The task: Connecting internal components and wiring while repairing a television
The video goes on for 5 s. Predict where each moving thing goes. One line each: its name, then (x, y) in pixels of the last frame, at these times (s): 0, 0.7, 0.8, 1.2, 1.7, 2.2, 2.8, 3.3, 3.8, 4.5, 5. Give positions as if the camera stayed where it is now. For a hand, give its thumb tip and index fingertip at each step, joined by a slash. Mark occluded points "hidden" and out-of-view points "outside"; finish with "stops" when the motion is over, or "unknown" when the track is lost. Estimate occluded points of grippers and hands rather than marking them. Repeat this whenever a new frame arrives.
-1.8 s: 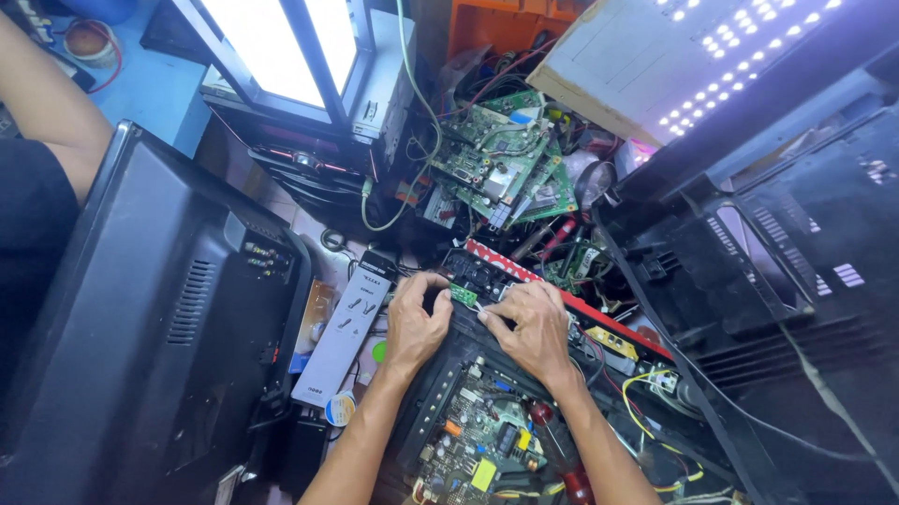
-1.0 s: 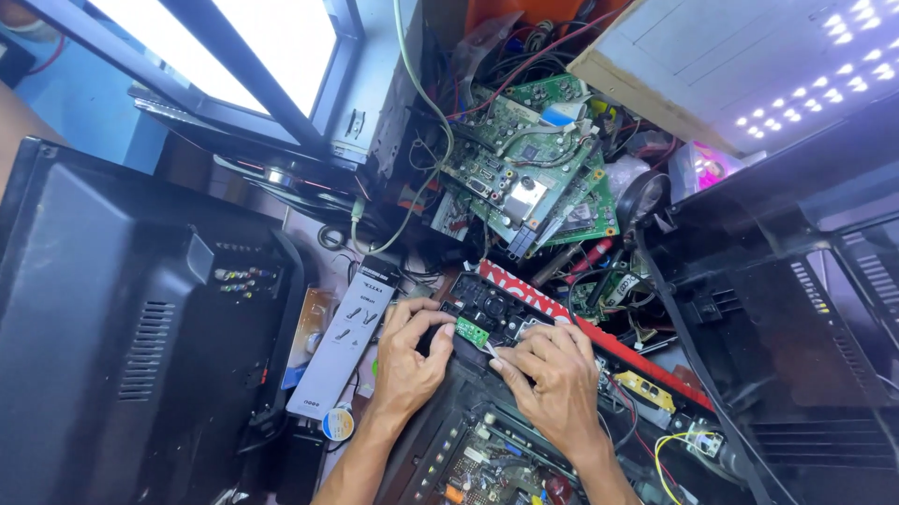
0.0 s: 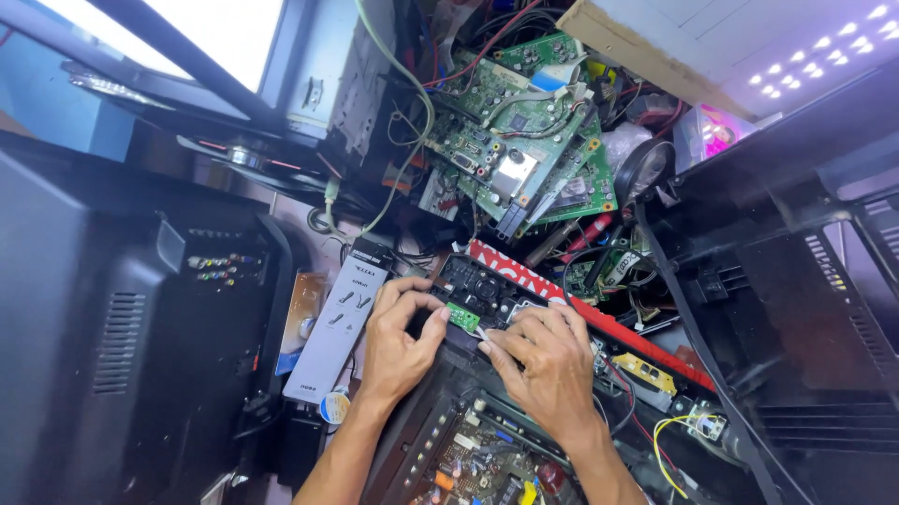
small green circuit board: (462, 318) (461, 327) (461, 328) (462, 328) (462, 326) (471, 319) (495, 304) (494, 308) (472, 326) (499, 304) (493, 307)
left hand: (443, 313)/(442, 314) (444, 320)/(438, 320) (443, 321)/(438, 321) (443, 320)/(437, 320) (444, 321)/(438, 321) (441, 319)/(444, 315) (459, 363)/(450, 327) (475, 366)/(460, 325) (461, 351)/(458, 327) (465, 353)/(464, 326) (463, 348)/(467, 324)
right hand: (481, 342)/(488, 339) (474, 357)/(479, 320) (472, 358)/(478, 320) (470, 357)/(478, 320) (479, 346)/(491, 327) (488, 340)/(489, 336) (508, 335)/(506, 316) (507, 337)/(505, 319) (503, 345)/(491, 334) (522, 345)/(490, 316) (500, 357)/(487, 330)

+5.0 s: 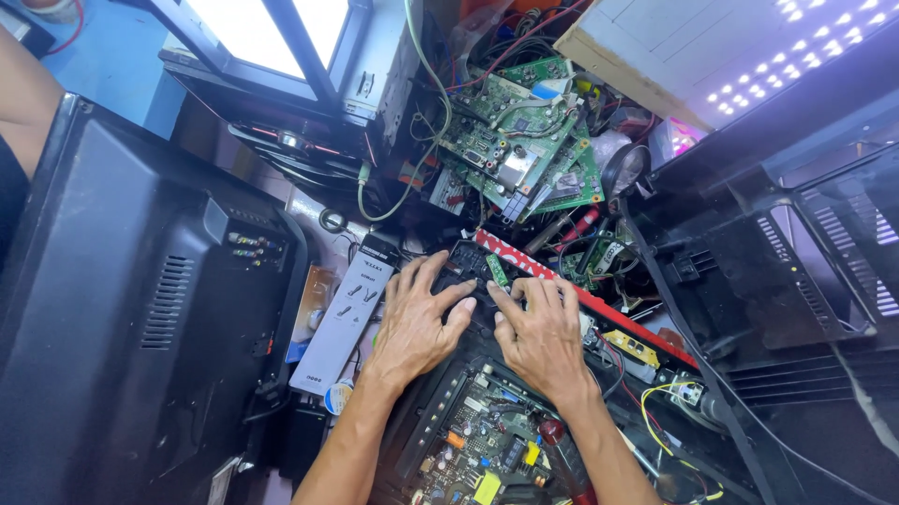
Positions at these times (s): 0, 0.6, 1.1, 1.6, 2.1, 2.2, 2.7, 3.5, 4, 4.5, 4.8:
small green circuit board: (496, 271) (494, 266) (495, 260) (497, 260) (498, 265) (499, 267) (480, 279) (482, 275) (498, 266) (482, 278) (477, 279)
right hand: (503, 314)/(490, 293) (494, 304)/(490, 288) (485, 285)/(487, 283) (489, 288)/(488, 283) (500, 288)/(500, 268) (500, 292)/(518, 273) (495, 294)/(496, 289) (497, 289)/(494, 275) (508, 283)/(508, 268) (494, 292)/(494, 279) (490, 292)/(489, 280)

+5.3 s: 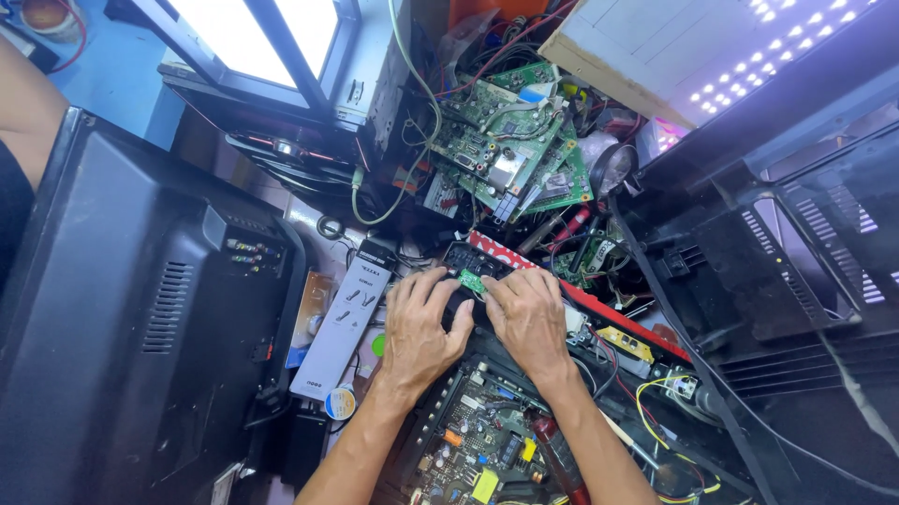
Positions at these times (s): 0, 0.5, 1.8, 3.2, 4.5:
left hand: (470, 303)/(461, 284) (467, 285)/(465, 269) (480, 282)/(460, 275) (477, 280)/(456, 274) (473, 279)/(475, 263)

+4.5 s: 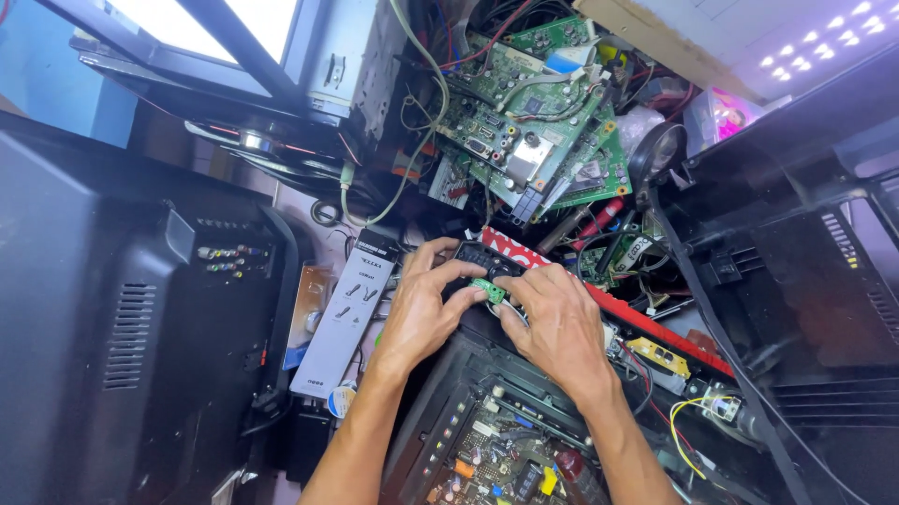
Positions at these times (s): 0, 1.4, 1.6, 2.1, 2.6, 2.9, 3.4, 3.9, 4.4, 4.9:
small green circuit board: (489, 290) (532, 282) (534, 281) (528, 280) (527, 280) (521, 280) (521, 284) (518, 287) (508, 293) (495, 303)
left hand: (483, 291)/(486, 271) (460, 281)/(467, 276) (477, 312)/(482, 301) (480, 335)/(484, 306) (486, 340)/(483, 312) (483, 345)/(476, 306) (489, 346)/(486, 302) (489, 343)/(491, 303) (477, 341)/(467, 307) (458, 311)/(466, 297)
right hand: (499, 309)/(500, 289) (540, 308)/(540, 291) (535, 309)/(539, 295) (529, 303)/(538, 289) (530, 305)/(537, 273) (522, 305)/(529, 269) (522, 308)/(530, 278) (522, 308)/(525, 282) (517, 314)/(513, 284) (505, 320)/(500, 298)

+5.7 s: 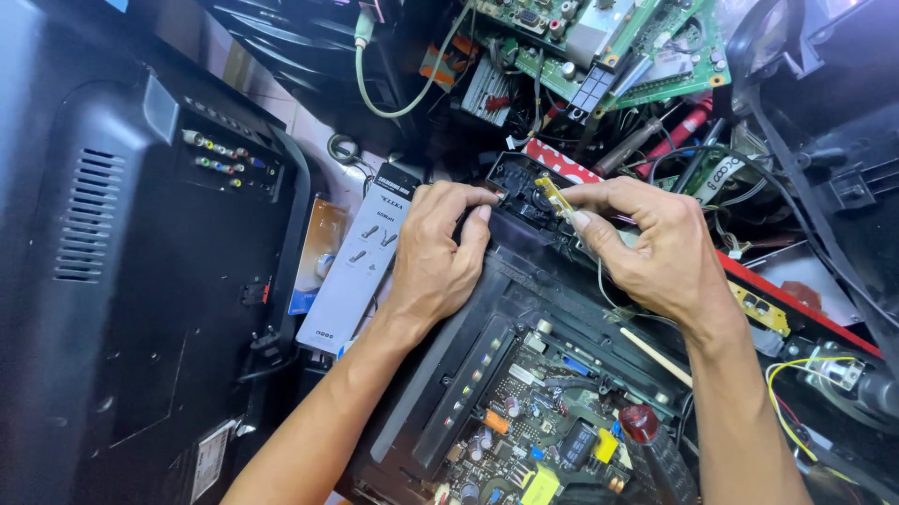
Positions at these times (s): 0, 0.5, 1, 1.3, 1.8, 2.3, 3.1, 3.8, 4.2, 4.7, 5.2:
small green circuit board: (555, 195) (540, 207) (531, 218) (534, 216) (532, 210) (533, 209) (533, 211) (536, 193) stops
left hand: (482, 209)/(495, 201) (514, 209)/(517, 186) (510, 207)/(519, 189) (513, 209)/(518, 195) (512, 204)/(518, 194) (510, 198)/(517, 188) (506, 200)/(516, 198) (511, 195)/(518, 181) stops
right hand: (574, 216)/(561, 201) (560, 232)/(554, 204) (553, 239)/(555, 216) (551, 240)/(561, 236) (552, 239)/(561, 240) (558, 237)/(574, 242) (570, 239)/(573, 253) (560, 218)/(576, 229) (563, 215)/(577, 225) (553, 214)/(554, 198) (548, 211)/(551, 192)

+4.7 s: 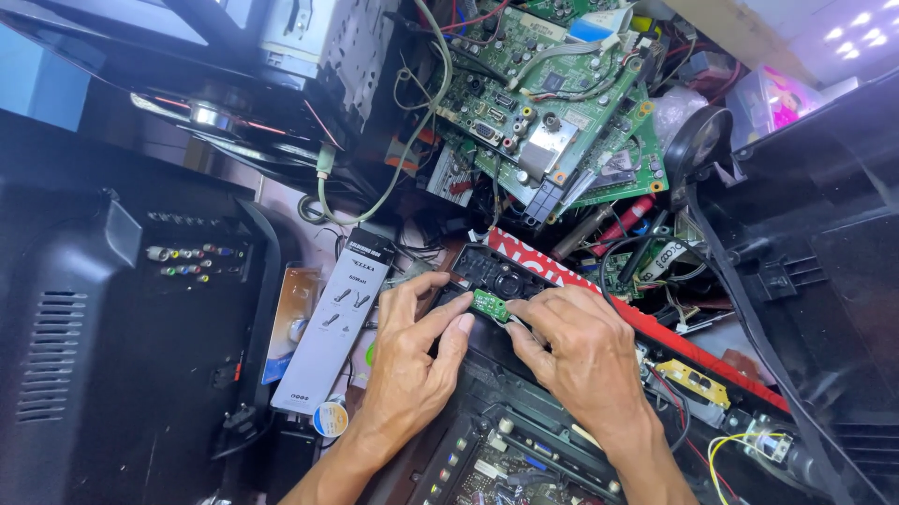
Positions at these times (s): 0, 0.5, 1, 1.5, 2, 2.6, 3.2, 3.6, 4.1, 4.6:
small green circuit board: (490, 304) (490, 304) (490, 303) (490, 305) (490, 304) (493, 313) (497, 322) (498, 329) stops
left hand: (465, 318)/(473, 295) (464, 317)/(474, 292) (463, 319)/(472, 301) (483, 335)/(495, 303) (483, 337)/(493, 302) (483, 341)/(494, 308) (494, 335)/(493, 316) (490, 344)/(491, 318) stops
right hand: (509, 326)/(509, 310) (504, 320)/(506, 303) (504, 320)/(507, 301) (502, 320)/(508, 298) (506, 332)/(516, 319) (512, 333)/(514, 322) (552, 318)/(530, 308) (709, 395)/(678, 370) (592, 389)/(592, 380) (590, 378)/(591, 367)

